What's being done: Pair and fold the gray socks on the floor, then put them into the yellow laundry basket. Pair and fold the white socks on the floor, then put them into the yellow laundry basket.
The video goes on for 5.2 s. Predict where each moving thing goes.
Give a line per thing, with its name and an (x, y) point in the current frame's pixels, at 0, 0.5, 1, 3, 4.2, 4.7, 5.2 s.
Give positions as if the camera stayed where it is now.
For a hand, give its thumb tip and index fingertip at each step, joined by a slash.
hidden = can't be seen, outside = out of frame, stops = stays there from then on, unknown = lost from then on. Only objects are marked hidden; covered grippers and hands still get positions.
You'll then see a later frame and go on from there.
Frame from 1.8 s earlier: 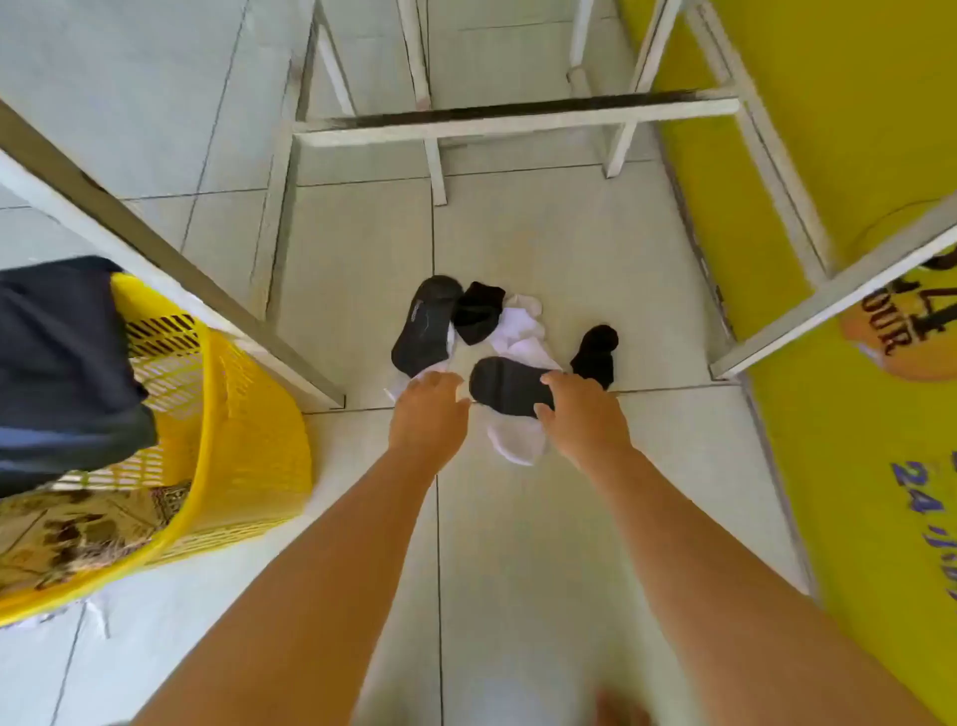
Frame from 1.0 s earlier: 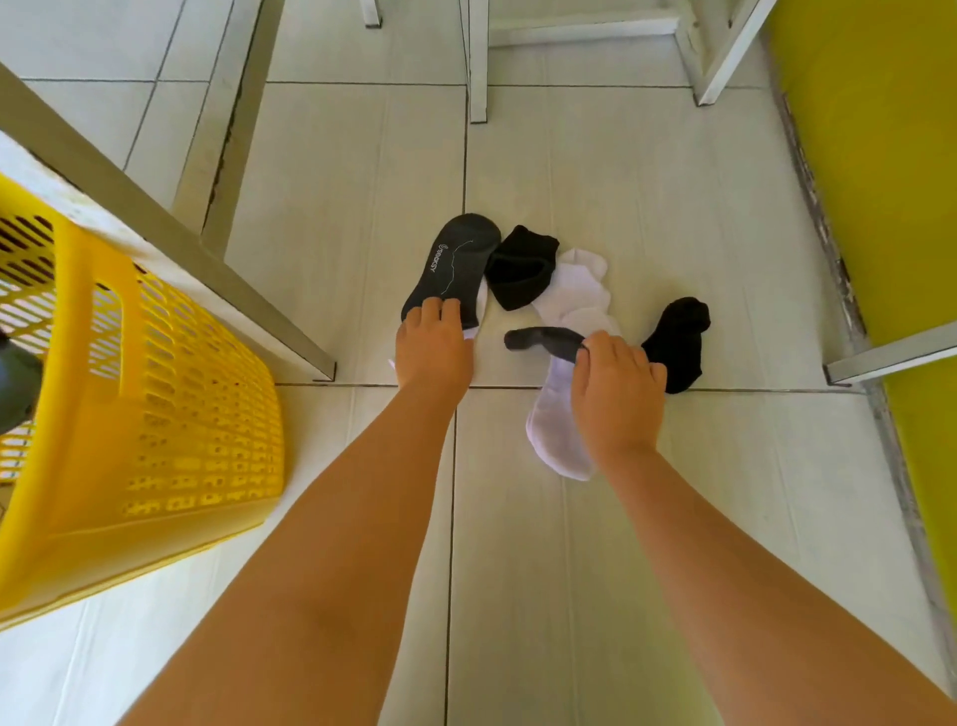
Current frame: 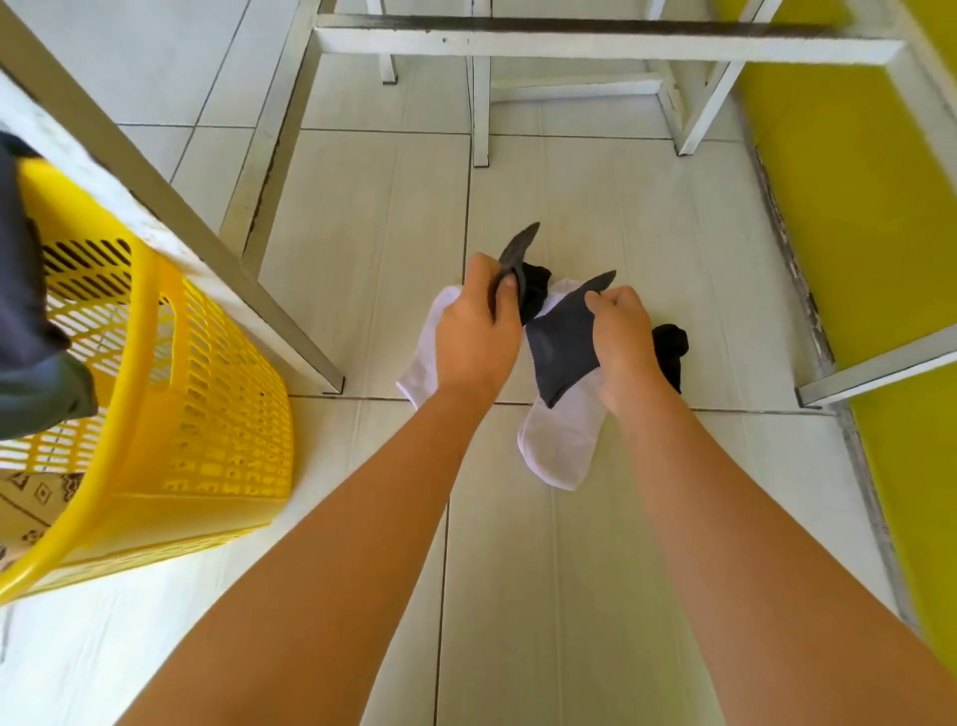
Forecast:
gray ankle sock: (513, 257) (554, 327) (520, 354) (201, 436) hidden hidden hidden
gray ankle sock: (565, 338) (591, 309) (534, 365) (207, 451) hidden hidden hidden
white ankle sock: (428, 353) (428, 353) (428, 353) (428, 353) (428, 353) (452, 350) (440, 362)
white ankle sock: (561, 431) (561, 431) (561, 431) (561, 431) (561, 431) (561, 418) (559, 368)
left hand: (505, 272)/(502, 281) (561, 367)/(562, 344) (489, 310)/(484, 304) (155, 417)/(175, 405) (432, 396)/(402, 373) (420, 388)/(409, 378) (421, 330)/(423, 324)
right hand: (593, 291)/(587, 297) (578, 318)/(567, 309) (541, 322)/(541, 306) (135, 355)/(117, 268) (555, 379)/(575, 345) (588, 364)/(592, 347) (558, 317)/(572, 319)

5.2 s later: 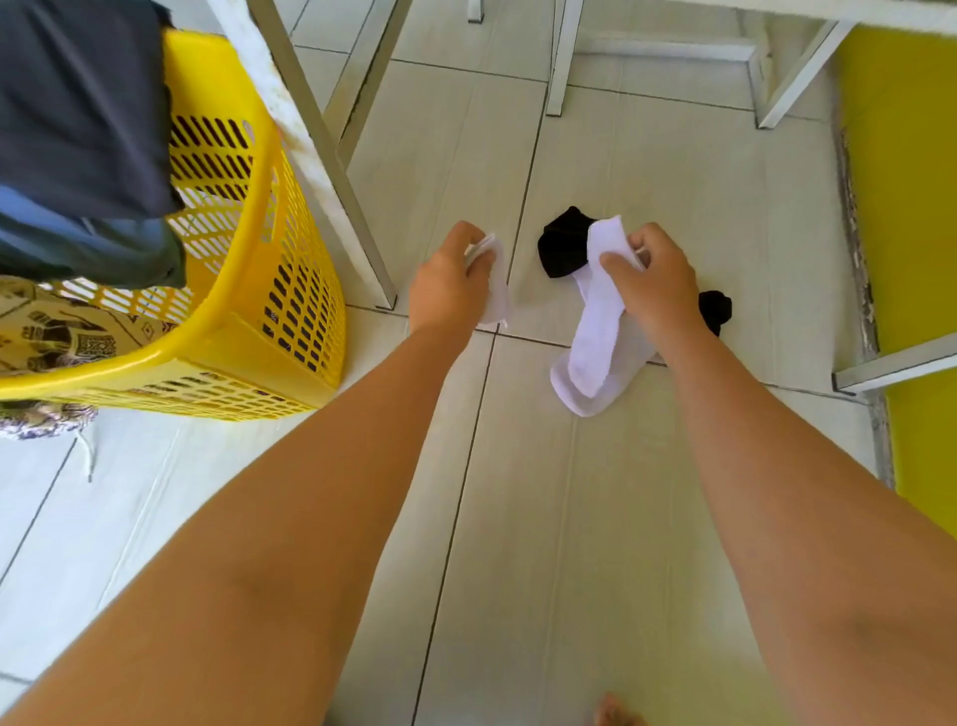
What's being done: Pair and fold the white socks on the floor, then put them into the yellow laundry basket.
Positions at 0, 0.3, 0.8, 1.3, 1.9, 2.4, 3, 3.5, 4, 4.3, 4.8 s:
white ankle sock: (490, 281) (480, 267) (485, 252) (495, 260) (509, 244) (530, 282) (526, 304) (519, 271) (324, 151) (92, 208) (255, 315)
white ankle sock: (601, 304) (566, 274) (560, 277) (520, 294) (578, 264) (540, 279) (539, 307) (524, 277) (298, 160) (88, 219) (245, 322)
left hand: (480, 246)/(481, 244) (474, 256)/(467, 226) (464, 184)/(460, 193) (496, 179)/(527, 223) (475, 169)/(520, 186) (535, 206)/(560, 216) (516, 207)/(544, 230) (515, 229)/(516, 227) (215, 37)/(230, 58) outside (242, 255)/(249, 258)
right hand: (608, 254)/(622, 259) (589, 239)/(602, 241) (594, 230)/(599, 235) (551, 227)/(547, 211) (607, 211)/(621, 213) (564, 216)/(560, 220) (549, 239)/(560, 209) (551, 252)/(564, 227) (394, 79)/(382, 102) (207, 205)/(241, 133) (242, 205)/(253, 129)

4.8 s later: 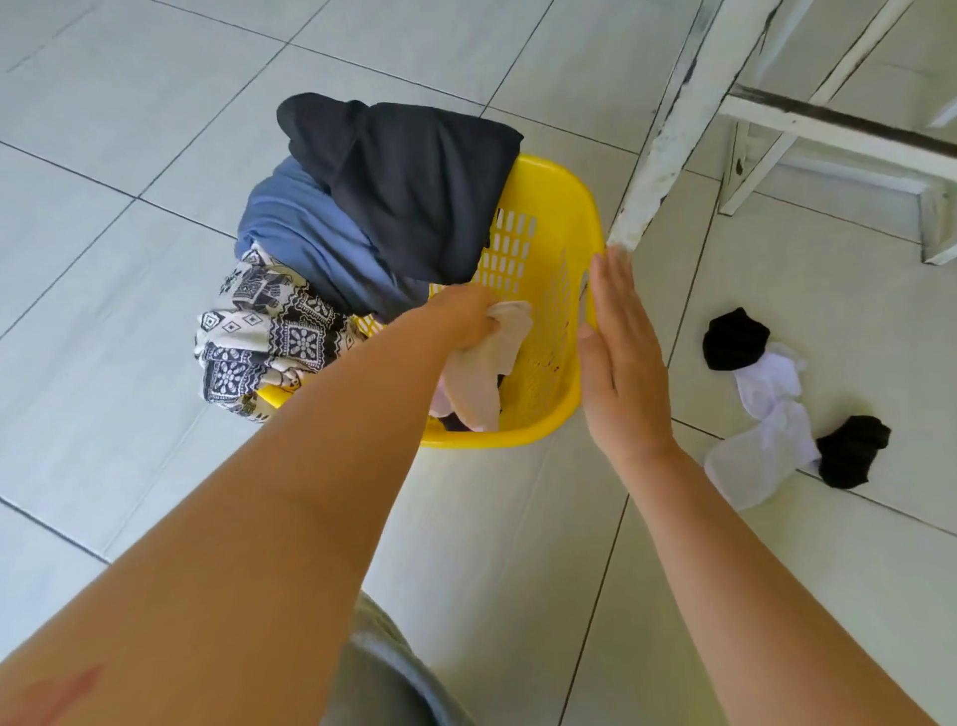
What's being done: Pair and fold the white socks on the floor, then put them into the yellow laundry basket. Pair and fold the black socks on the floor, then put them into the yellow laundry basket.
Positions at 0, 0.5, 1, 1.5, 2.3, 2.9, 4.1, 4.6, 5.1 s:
white ankle sock: (481, 364) (476, 386) hidden hidden (483, 359) stops
white ankle sock: (481, 371) (476, 390) hidden hidden hidden hidden hidden hidden hidden
white ankle sock: (769, 380) (769, 380) (769, 380) (769, 380) (778, 389) (761, 382) (771, 385) (720, 361) (751, 389)
white ankle sock: (761, 455) (761, 455) (761, 455) (761, 455) (739, 466) (807, 419) (784, 382) (767, 431) (766, 393)
left hand: (494, 317)/(489, 316) (489, 341)/(500, 306) (586, 314)/(572, 276) (755, 457)/(738, 425) (748, 410)/(762, 396) (739, 351)/(755, 360) (769, 364)/(778, 375) (699, 335)/(717, 346) (737, 350)/(754, 361)
right hand: (592, 318)/(603, 258) (590, 318)/(603, 256) (673, 381)/(686, 330) (789, 478)/(816, 454) (798, 460)/(804, 436) (829, 436)/(837, 426) (819, 385)/(797, 385) (797, 407)/(782, 399) (812, 367)/(825, 366)

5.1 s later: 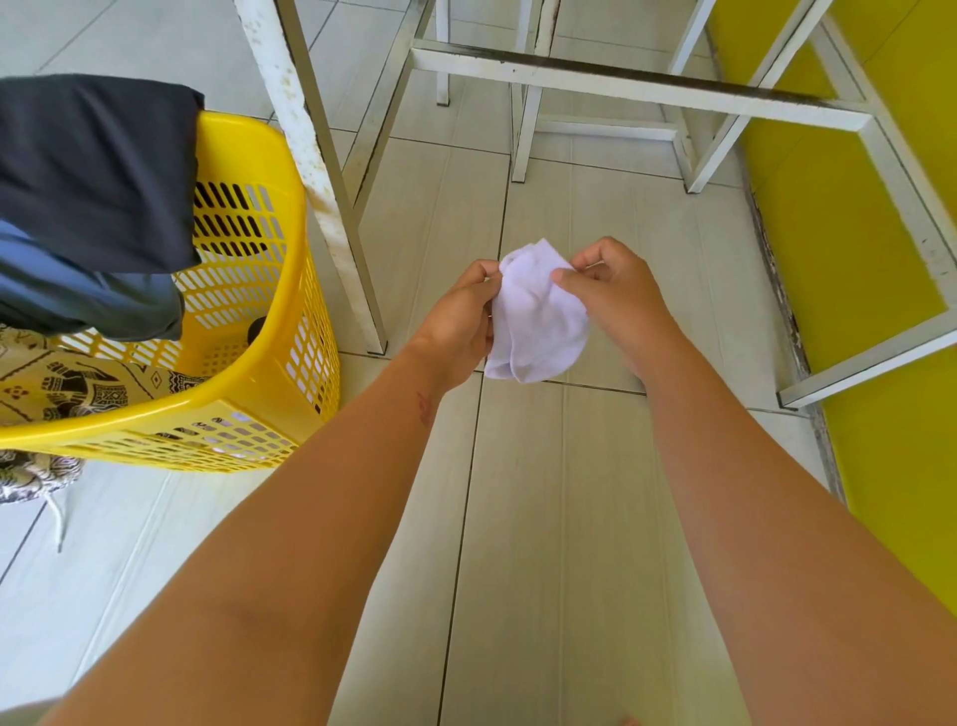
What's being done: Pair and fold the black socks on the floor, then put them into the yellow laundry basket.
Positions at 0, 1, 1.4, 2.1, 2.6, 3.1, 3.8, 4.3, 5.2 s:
white ankle sock: (519, 310) (386, 261) (183, 316) (280, 370) (271, 378) (273, 370) (276, 358) stops
white ankle sock: (544, 314) (394, 267) (188, 327) (272, 374) (263, 383) hidden hidden hidden hidden
black ankle sock: (543, 293) (543, 293) (543, 293) (543, 293) (543, 293) (543, 293) (543, 293) (547, 318) (570, 338)
black ankle sock: (663, 358) (663, 358) (663, 358) (663, 358) (663, 358) (663, 358) (663, 358) (661, 366) (589, 341)
left hand: (498, 276)/(517, 283) (318, 180)/(313, 197) (123, 209)/(117, 236) (242, 332)/(265, 306) (274, 316)/(268, 271) (293, 238)/(284, 206) (549, 332)/(539, 296) (533, 342)/(537, 326) (579, 362)/(582, 336)
right hand: (556, 271)/(569, 268) (392, 191)/(401, 211) (247, 251)/(273, 215) (283, 265)/(277, 203) (283, 263)/(276, 204) (446, 299)/(464, 247) (631, 376)/(661, 344) (654, 393)/(668, 365) (587, 328)/(578, 331)

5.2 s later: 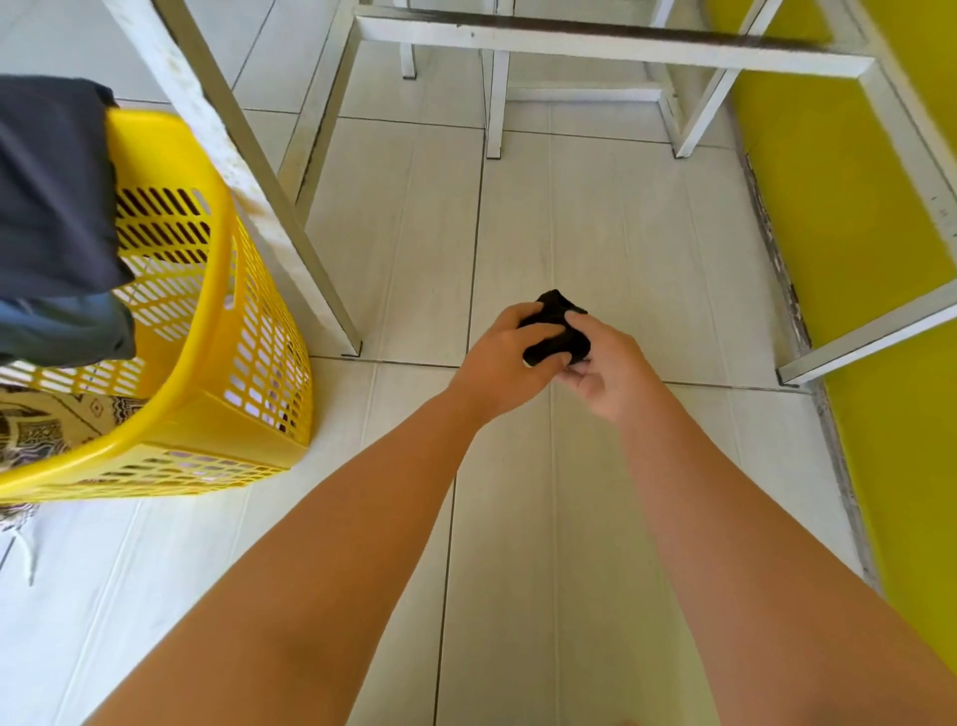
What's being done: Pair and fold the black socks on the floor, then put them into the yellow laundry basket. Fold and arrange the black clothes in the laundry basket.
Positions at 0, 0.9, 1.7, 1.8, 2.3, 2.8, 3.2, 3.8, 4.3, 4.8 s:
black ankle sock: (549, 329) (454, 311) outside outside (91, 364) (66, 397) outside stops
black ankle sock: (570, 332) (464, 327) outside outside (89, 377) (68, 411) outside stops
black garment: (57, 183) (57, 183) (57, 183) (57, 183) (57, 183) (57, 183) (57, 183) (36, 177) (16, 138) outside
left hand: (558, 356)/(561, 327) (464, 287)/(447, 270) outside (47, 271)/(57, 270) (190, 359)/(210, 335) (205, 356)/(205, 308) outside outside outside outside
right hand: (566, 319)/(558, 321) (523, 297)/(531, 278) (93, 293)/(167, 210) (99, 319)/(166, 225) (148, 320)/(181, 230) (154, 323)/(191, 241) (21, 272)/(16, 170) outside/(114, 188) outside outside/(75, 53)

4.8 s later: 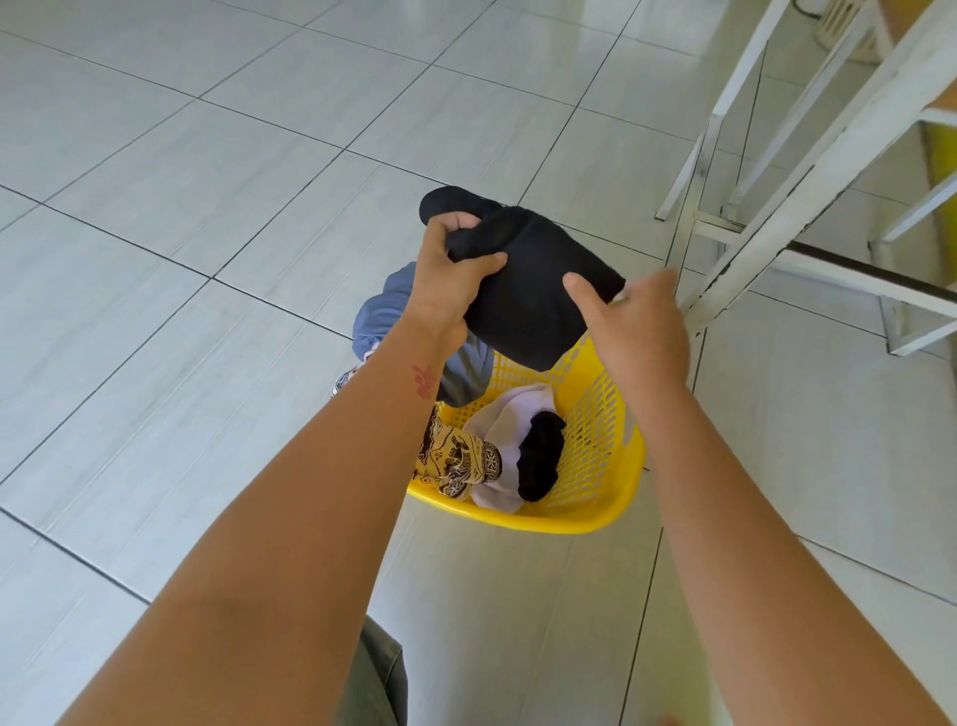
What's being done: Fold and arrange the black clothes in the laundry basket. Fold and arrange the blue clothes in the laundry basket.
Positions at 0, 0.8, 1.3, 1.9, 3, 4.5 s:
black garment: (531, 281) (545, 256) (555, 343) (540, 435) (479, 516) (479, 516)
blue garment: (392, 314) (392, 314) (392, 314) (392, 314) (468, 327) (523, 440)
left hand: (509, 259)/(483, 226) (567, 300)/(519, 161) (546, 350)/(531, 308) (502, 490)/(520, 413) (426, 322)/(417, 305) (521, 392)/(509, 381)
right hand: (573, 274)/(631, 288) (570, 296)/(598, 234) (596, 343)/(577, 289) (549, 477)/(534, 430) (483, 351)/(498, 270) (519, 451)/(526, 359)

